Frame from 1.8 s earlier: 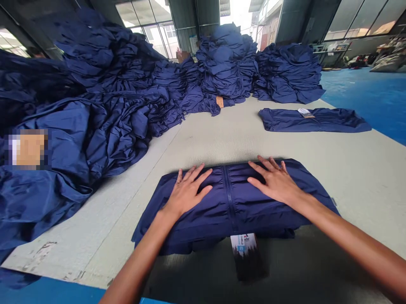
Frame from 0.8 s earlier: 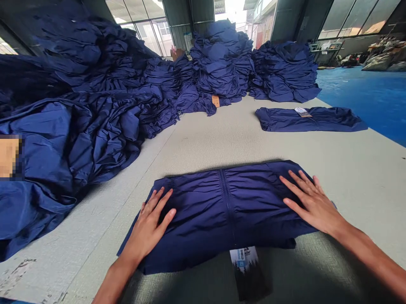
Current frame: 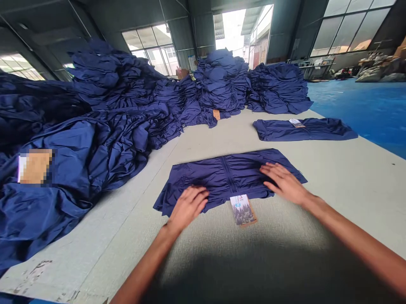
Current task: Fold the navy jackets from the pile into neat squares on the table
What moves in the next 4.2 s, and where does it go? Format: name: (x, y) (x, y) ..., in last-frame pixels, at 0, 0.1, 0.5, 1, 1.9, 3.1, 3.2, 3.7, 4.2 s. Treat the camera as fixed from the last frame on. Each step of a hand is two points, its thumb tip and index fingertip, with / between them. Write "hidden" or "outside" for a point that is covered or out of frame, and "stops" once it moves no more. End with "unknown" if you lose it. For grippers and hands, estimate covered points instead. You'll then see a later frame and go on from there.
left hand: (203, 195)/(206, 186) (214, 210)/(222, 205) (234, 204)/(239, 199) (230, 206)/(239, 196) (231, 201)/(238, 192) (248, 243)/(251, 237) (252, 252)/(255, 243) (187, 214)/(192, 197) (186, 210)/(190, 196)
right hand: (266, 178)/(262, 165) (264, 191)/(252, 183) (260, 209)/(243, 197) (256, 212)/(242, 206) (253, 230)/(240, 225) (269, 227)/(255, 214) (269, 230)/(255, 218) (273, 198)/(266, 181) (273, 192)/(267, 180)

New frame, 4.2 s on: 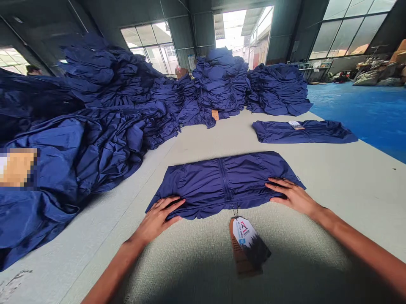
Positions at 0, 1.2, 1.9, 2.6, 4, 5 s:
navy zip jacket with hang tags: (225, 183) (245, 233) stops
right hand: (272, 197)/(265, 185) (283, 189)/(289, 189) (256, 203)/(238, 188) (248, 175)/(236, 172) (238, 175)/(230, 175) (255, 193)/(243, 186)

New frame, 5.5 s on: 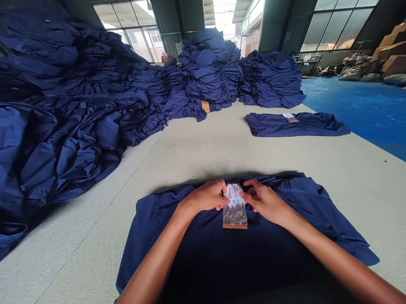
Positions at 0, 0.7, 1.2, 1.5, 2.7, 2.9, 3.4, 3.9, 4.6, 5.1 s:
left hand: (229, 202)/(227, 195) (232, 182)/(233, 181) (238, 185)/(236, 185) (238, 184)/(236, 185) (253, 206)/(249, 188) (252, 204)/(248, 187) (287, 199)/(282, 182) (294, 206)/(289, 183) (157, 207)/(149, 204) (163, 222)/(156, 217)
right hand: (241, 193)/(239, 189) (241, 207)/(241, 203) (242, 209)/(243, 207) (242, 210)/(244, 207) (278, 181)/(276, 181) (278, 174)/(277, 179) (301, 171)/(303, 177) (312, 174)/(311, 171) unknown

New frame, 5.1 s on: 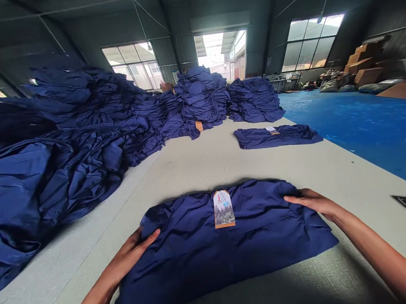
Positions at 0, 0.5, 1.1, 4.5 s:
navy zip jacket with hang tags: (228, 236) (231, 239) (277, 242) (285, 136)
left hand: (159, 228)/(154, 227) (162, 231)/(158, 228) (204, 213)/(201, 202) (140, 169)/(148, 167)
right hand: (284, 197)/(286, 202) (296, 201)/(291, 204) (367, 209)/(356, 200) unknown

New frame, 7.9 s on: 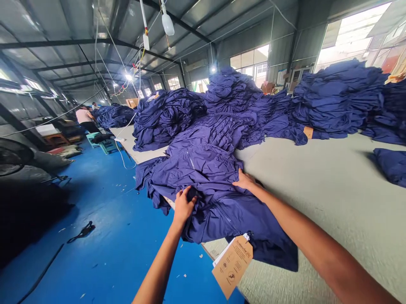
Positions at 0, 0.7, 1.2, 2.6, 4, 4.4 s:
navy zip jacket with hang tags: (219, 203) (334, 232) (357, 233) (373, 235) (364, 234) (373, 238)
left hand: (194, 196)/(190, 187) (277, 192)/(284, 185) (295, 187)/(294, 178) outside (294, 184)/(294, 172) (299, 194)/(305, 187)

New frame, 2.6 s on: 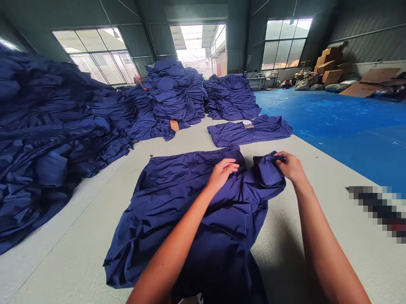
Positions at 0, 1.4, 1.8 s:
navy zip jacket with hang tags: (197, 215) (183, 228) (182, 232)
left hand: (235, 166)/(237, 162) (114, 221)/(119, 202) (135, 222)/(139, 210)
right hand: (277, 164)/(273, 159) (166, 197)/(161, 192) (141, 231)/(130, 215)

